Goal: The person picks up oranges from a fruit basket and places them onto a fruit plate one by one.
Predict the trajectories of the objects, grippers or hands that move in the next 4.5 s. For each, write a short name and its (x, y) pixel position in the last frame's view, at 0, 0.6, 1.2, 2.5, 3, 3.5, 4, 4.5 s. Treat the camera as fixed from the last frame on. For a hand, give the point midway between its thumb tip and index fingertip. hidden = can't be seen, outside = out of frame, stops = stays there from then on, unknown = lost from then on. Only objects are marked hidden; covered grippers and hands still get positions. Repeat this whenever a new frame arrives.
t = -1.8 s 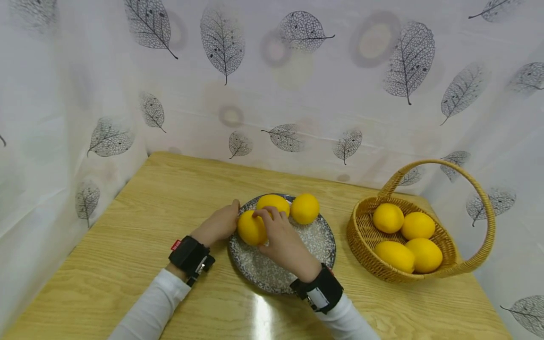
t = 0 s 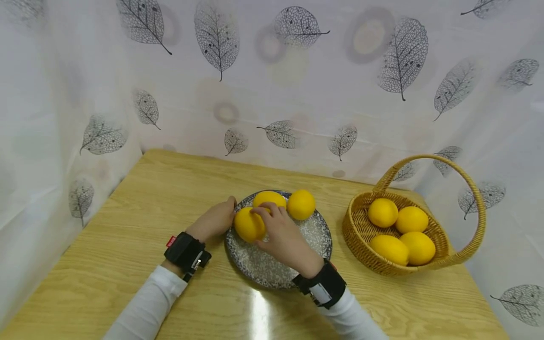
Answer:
right hand: (253, 228) (266, 221) (302, 207) (370, 195) (374, 198) (373, 205) (371, 210) (371, 211)

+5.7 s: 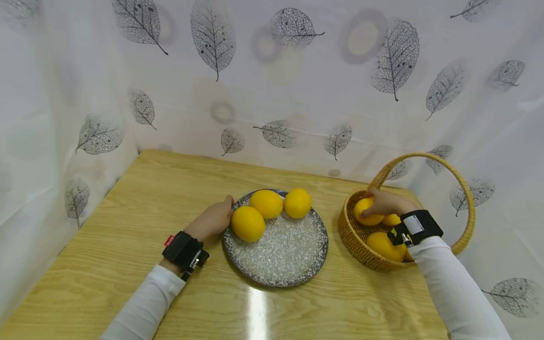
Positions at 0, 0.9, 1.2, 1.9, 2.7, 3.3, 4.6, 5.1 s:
yellow-orange citrus fruit: (369, 212) (369, 208) (366, 207) (365, 206) (353, 202) (337, 206) (295, 226) (280, 238)
right hand: (362, 206) (362, 203) (359, 203) (360, 203) (349, 200) (333, 204) (290, 225) (275, 239)

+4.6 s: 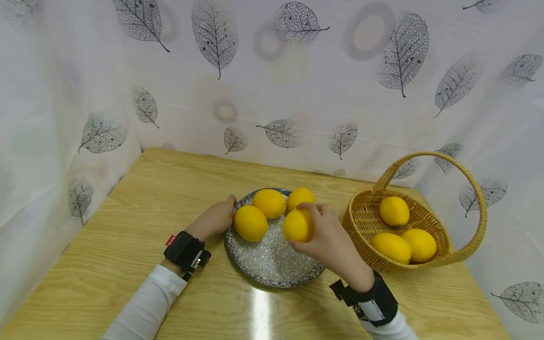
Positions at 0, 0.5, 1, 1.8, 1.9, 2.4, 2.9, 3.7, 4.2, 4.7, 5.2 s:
yellow-orange citrus fruit: (298, 227) (283, 239) (271, 249) stops
right hand: (294, 225) (278, 239) (266, 251) (263, 253) (263, 252) (265, 250) (264, 251) (265, 251) (265, 252) (275, 235) (327, 199)

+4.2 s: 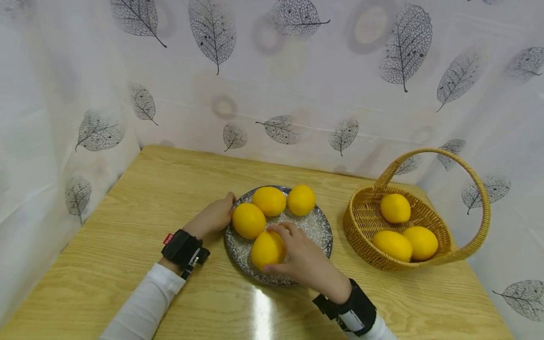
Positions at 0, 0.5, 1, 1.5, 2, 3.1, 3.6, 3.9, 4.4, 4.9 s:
yellow-orange citrus fruit: (395, 208) (395, 208) (395, 208) (395, 208) (395, 208) (384, 211) (382, 213) (381, 212) (380, 209) (378, 207)
right hand: (265, 250) (275, 233) (328, 197) (370, 187) (388, 191) (383, 207) (378, 207) (378, 207) (376, 204) (376, 202)

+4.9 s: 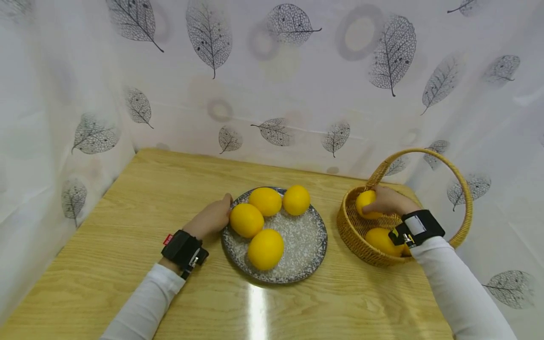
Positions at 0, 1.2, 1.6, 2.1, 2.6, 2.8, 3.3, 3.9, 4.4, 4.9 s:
yellow-orange citrus fruit: (370, 204) (363, 199) (356, 199) (341, 203) (326, 204) (320, 204) (303, 206) (292, 211) (287, 217) (285, 219)
right hand: (367, 201) (360, 198) (351, 197) (336, 201) (322, 202) (315, 202) (300, 206) (288, 212) (283, 217) (280, 219)

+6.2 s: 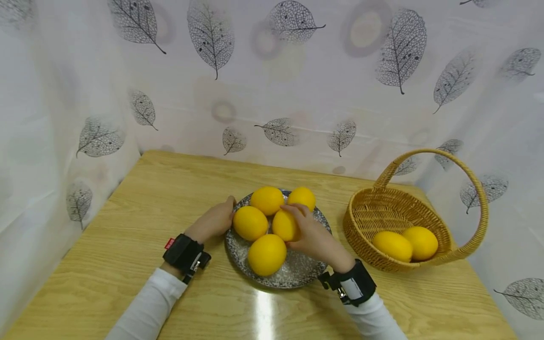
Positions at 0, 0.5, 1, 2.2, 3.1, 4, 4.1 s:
yellow-orange citrus fruit: (392, 246) (392, 246) (392, 246) (392, 246) (390, 247) (371, 233) (370, 233)
right hand: (284, 226) (283, 226) (284, 227) (358, 208) (379, 243) (366, 231) (365, 230)

